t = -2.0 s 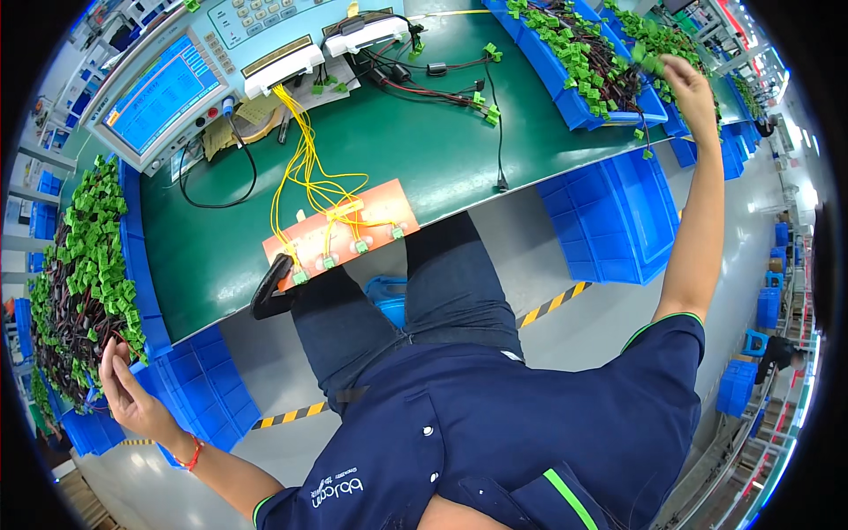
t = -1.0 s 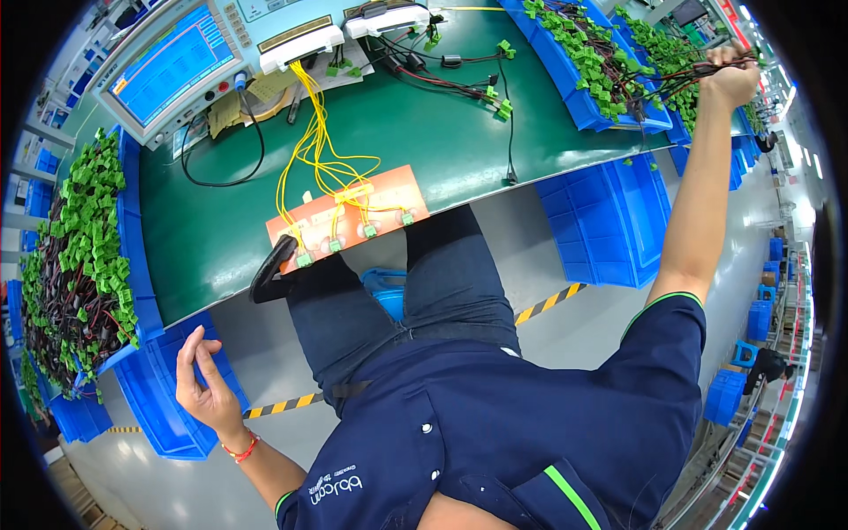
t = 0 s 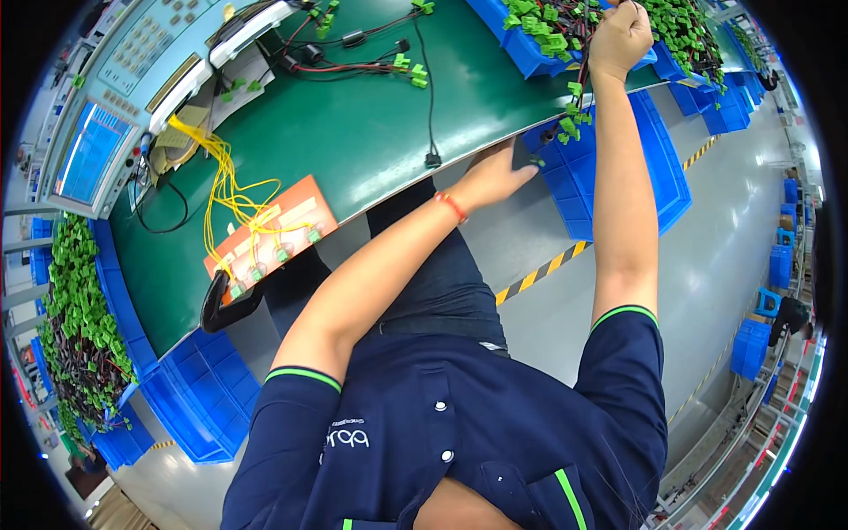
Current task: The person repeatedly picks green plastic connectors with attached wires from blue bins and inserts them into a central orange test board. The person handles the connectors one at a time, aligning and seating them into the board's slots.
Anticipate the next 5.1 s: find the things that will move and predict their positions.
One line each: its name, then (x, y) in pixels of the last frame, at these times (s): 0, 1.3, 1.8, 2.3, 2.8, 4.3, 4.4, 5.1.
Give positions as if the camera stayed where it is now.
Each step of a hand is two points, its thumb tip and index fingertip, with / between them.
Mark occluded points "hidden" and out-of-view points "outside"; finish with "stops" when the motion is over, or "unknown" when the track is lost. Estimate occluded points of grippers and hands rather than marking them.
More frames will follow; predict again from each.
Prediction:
bunch of black and red wires with green connectors: (580, 82) (373, 316) (334, 292) (320, 293) (306, 279) (364, 274) (387, 251) (402, 266)
wire harness with green connectors: hidden (334, 333) (325, 351) (312, 343) (301, 335) (304, 315) (303, 308) (316, 295)
left hand: (532, 168)/(519, 124) (308, 303)/(325, 281) (303, 317)/(305, 293) (278, 314)/(288, 298) (257, 311)/(268, 293) (258, 298)/(279, 295) (259, 297)/(279, 296) (302, 288)/(308, 282)
right hand: (630, 1)/(613, 8) (384, 331)/(349, 326) (309, 317)/(309, 300) (307, 320)/(299, 313) (285, 291)/(291, 296) (350, 276)/(345, 278) (374, 248)/(368, 245) (402, 241)/(407, 256)

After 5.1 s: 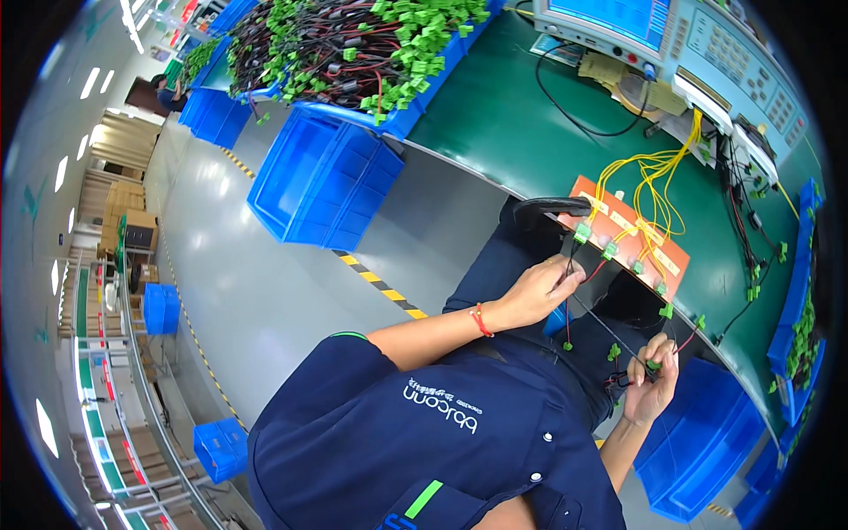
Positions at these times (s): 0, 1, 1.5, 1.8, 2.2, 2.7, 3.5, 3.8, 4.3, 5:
bunch of black and red wires with green connectors: (649, 360) (655, 364) (642, 358) (643, 367) (648, 352) (631, 314) (633, 316) (638, 313) (634, 313) (646, 322)
wire harness with green connectors: (583, 294) (575, 303) (571, 312) (578, 315) (579, 316) (566, 301) (566, 308) (567, 306) (567, 301) (566, 313)
left hand: (579, 277)/(577, 275) (572, 310)/(574, 319) (562, 310)/(556, 321) (560, 306)/(552, 317) (558, 308)/(551, 319) (556, 311)/(560, 307) (565, 318)/(573, 313) (565, 318)/(574, 313) (570, 312)/(581, 303) (568, 321)/(575, 327)
right hand: (670, 353)/(657, 359) (674, 355)/(658, 347) (660, 343)/(644, 319) (654, 366)/(634, 331) (663, 345)/(655, 324) (619, 291)/(601, 285) (622, 287)/(606, 282) (625, 286)/(606, 286) (629, 282)/(608, 278) (650, 303)/(628, 291)

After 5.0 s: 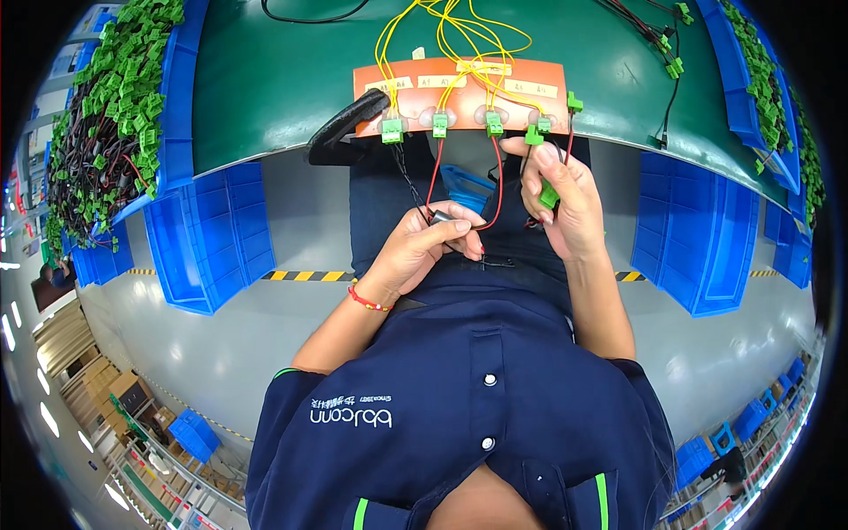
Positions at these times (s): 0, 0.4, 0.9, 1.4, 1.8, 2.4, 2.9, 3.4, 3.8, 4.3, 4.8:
bunch of black and red wires with green connectors: (556, 172) (581, 177) (580, 174) (580, 166) (598, 202) (587, 189) (607, 196) (567, 179) (558, 194) (501, 208) (493, 202)
wire harness with green connectors: (453, 219) (462, 206) (461, 204) (469, 201) (465, 186) (468, 192) (469, 188) (476, 242) (469, 283) (436, 193) (383, 192)
left hand: (464, 223)/(478, 223) (484, 236)/(494, 228) (491, 242)/(510, 266) (463, 195)/(499, 212) (459, 185)/(498, 189) (497, 219)/(528, 229) (398, 141)/(435, 133) (410, 193)/(449, 229) (450, 263)/(464, 281) (465, 189)/(485, 177) (416, 183)/(440, 168)
right hand: (547, 149)/(512, 149) (553, 157)/(538, 163) (547, 158)/(535, 161) (546, 146)/(531, 149) (541, 195)/(562, 143) (525, 184)/(540, 149) (572, 176)/(572, 147) (534, 159)/(508, 149) (519, 209)/(505, 211) (466, 235)/(482, 232) (486, 193)/(457, 199)

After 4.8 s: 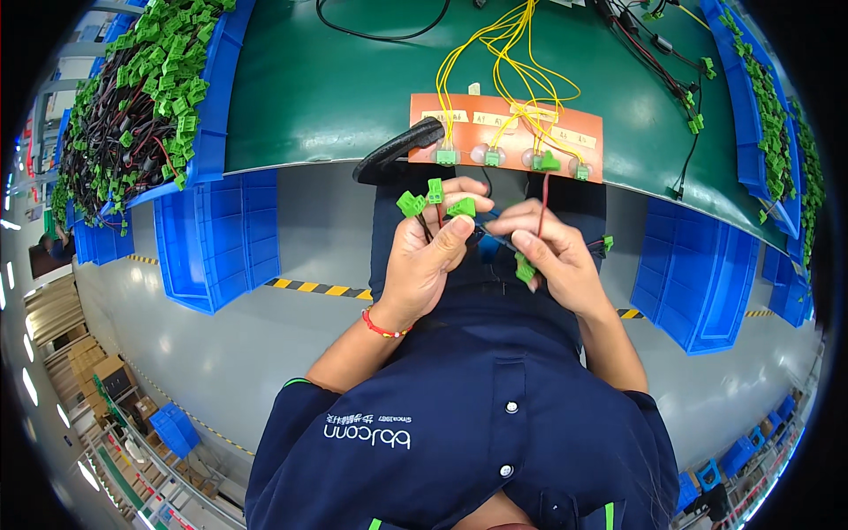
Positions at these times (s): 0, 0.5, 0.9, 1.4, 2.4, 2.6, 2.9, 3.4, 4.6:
bunch of black and red wires with green connectors: (527, 238) (512, 241) (500, 229) (504, 219) (501, 223) (498, 226) (492, 227) (495, 225) (512, 226)
wire harness with green connectors: (427, 219) (402, 223) (397, 218) (394, 216) (420, 201) (412, 198) (406, 194) (389, 226) (447, 211)
left hand: (461, 214)/(481, 202) (448, 223)/(470, 214) (430, 210)/(458, 198) (416, 198)/(449, 215) (452, 187)/(455, 180) (448, 186)/(452, 177) (444, 186)/(452, 184) (422, 195)/(436, 185) (474, 187)/(508, 198)
right hand: (521, 229)/(492, 231) (497, 277)/(485, 237) (519, 230)/(505, 229) (517, 201)/(500, 207) (511, 216)/(507, 214) (505, 226)/(501, 221) (491, 234)/(485, 222) (487, 252)/(491, 217) (614, 209)/(602, 190)

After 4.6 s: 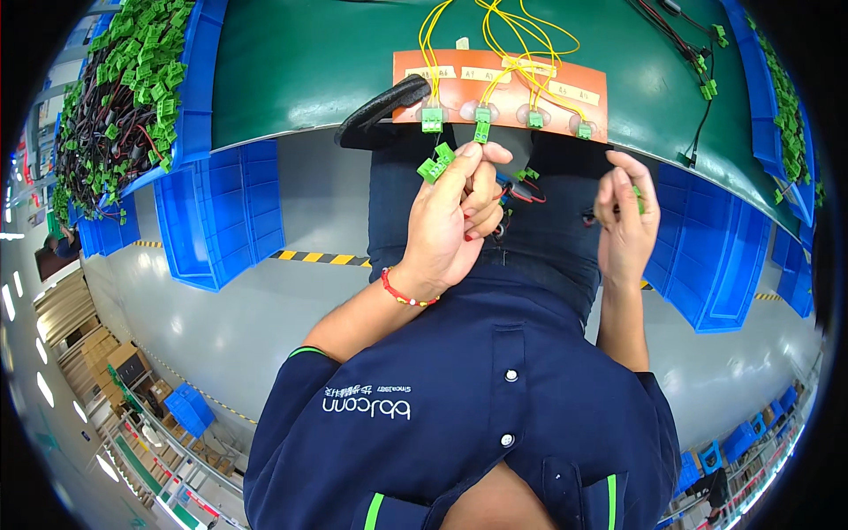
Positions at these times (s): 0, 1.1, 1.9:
bunch of black and red wires with green connectors: (510, 188) (495, 200) (508, 198)
wire harness with green connectors: (437, 172) (397, 225) (453, 206)
left hand: (467, 147)/(504, 158) (426, 184)/(450, 171) (501, 194)/(499, 161)
right hand: (622, 173)/(609, 152) (582, 189)/(562, 189) (547, 149)/(524, 168)

